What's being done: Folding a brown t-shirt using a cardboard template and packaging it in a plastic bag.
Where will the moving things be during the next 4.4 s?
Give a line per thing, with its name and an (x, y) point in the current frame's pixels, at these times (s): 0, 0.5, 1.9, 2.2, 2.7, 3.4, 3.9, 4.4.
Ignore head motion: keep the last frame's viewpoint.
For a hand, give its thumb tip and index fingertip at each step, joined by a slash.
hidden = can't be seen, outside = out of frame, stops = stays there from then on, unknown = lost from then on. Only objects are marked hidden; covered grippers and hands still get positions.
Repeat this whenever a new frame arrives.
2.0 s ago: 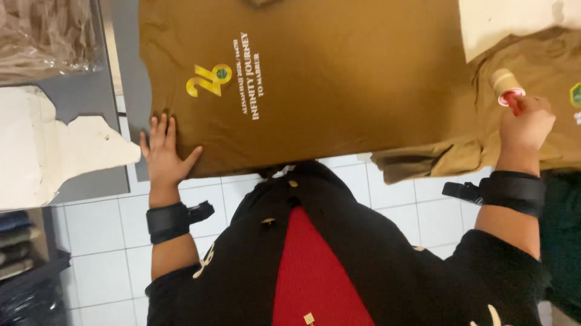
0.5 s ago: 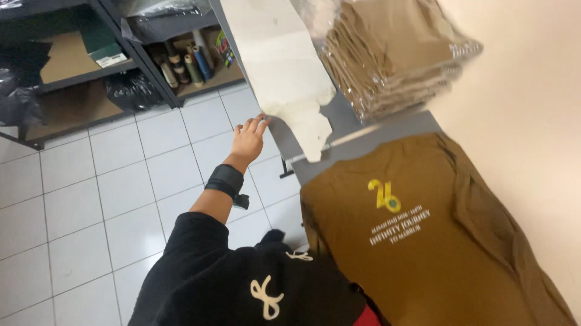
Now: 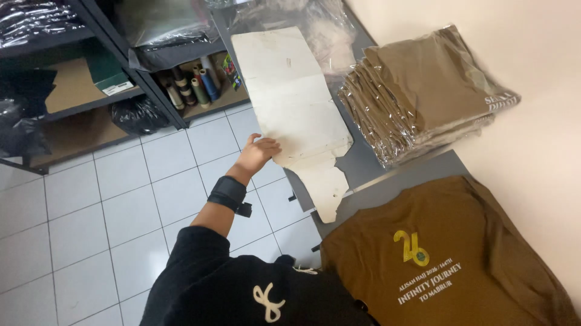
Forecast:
white cardboard folding template: (292, 109) (259, 80) (410, 199) (405, 195) (408, 191) (405, 181) (405, 174) (403, 175)
left hand: (271, 154)/(280, 149) (285, 101)/(285, 98) (309, 128)/(324, 113) (311, 127)/(327, 113) (317, 123)/(332, 106) (318, 121)/(334, 103) (316, 118)/(332, 97) (316, 116)/(333, 98)

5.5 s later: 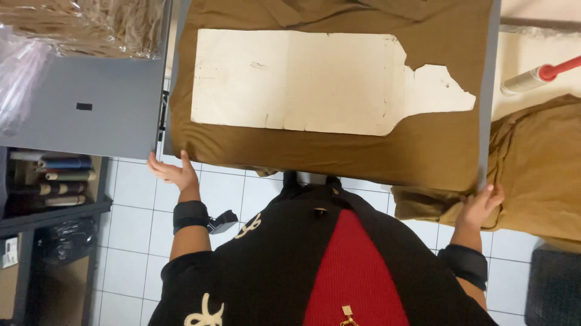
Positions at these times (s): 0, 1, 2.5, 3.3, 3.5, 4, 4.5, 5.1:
brown long-sleeved t-shirt: (327, 143) (319, 142) (330, 120) (316, 141) (308, 140) (331, 154) (370, 112) (336, 112)
left hand: (184, 150)/(153, 148) (242, 157)/(230, 148) (242, 152)/(219, 135) (233, 204)/(233, 201) (212, 202)/(215, 201) (154, 104)/(162, 89) (223, 57)/(213, 44) (248, 138)/(244, 121)
right hand: (486, 187)/(502, 180) (462, 186)/(457, 177) (467, 179)/(457, 173) (446, 199)/(439, 190) (454, 190)/(444, 179) (516, 144)/(493, 148) (469, 137)/(470, 131) (438, 153)/(457, 135)

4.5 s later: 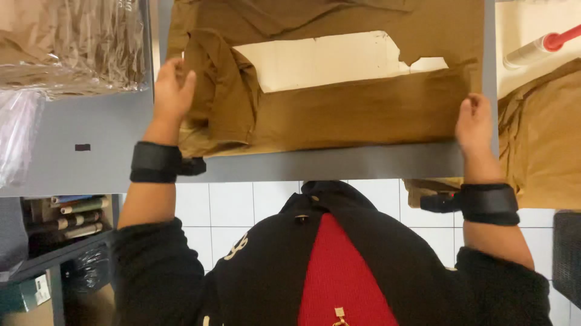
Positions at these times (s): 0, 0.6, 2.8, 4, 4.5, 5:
brown long-sleeved t-shirt: (331, 98) (329, 98) (313, 92) (314, 66) (334, 103) (339, 98)
left hand: (192, 74)/(180, 63) (235, 149)/(228, 133) (253, 160)/(243, 134) (260, 164)/(250, 136) (254, 159)/(235, 137) (255, 157)/(231, 140)
right hand: (469, 101)/(470, 95) (437, 125)/(454, 101) (418, 81)/(404, 74) outside (435, 151)/(402, 132) (435, 159)/(422, 139)

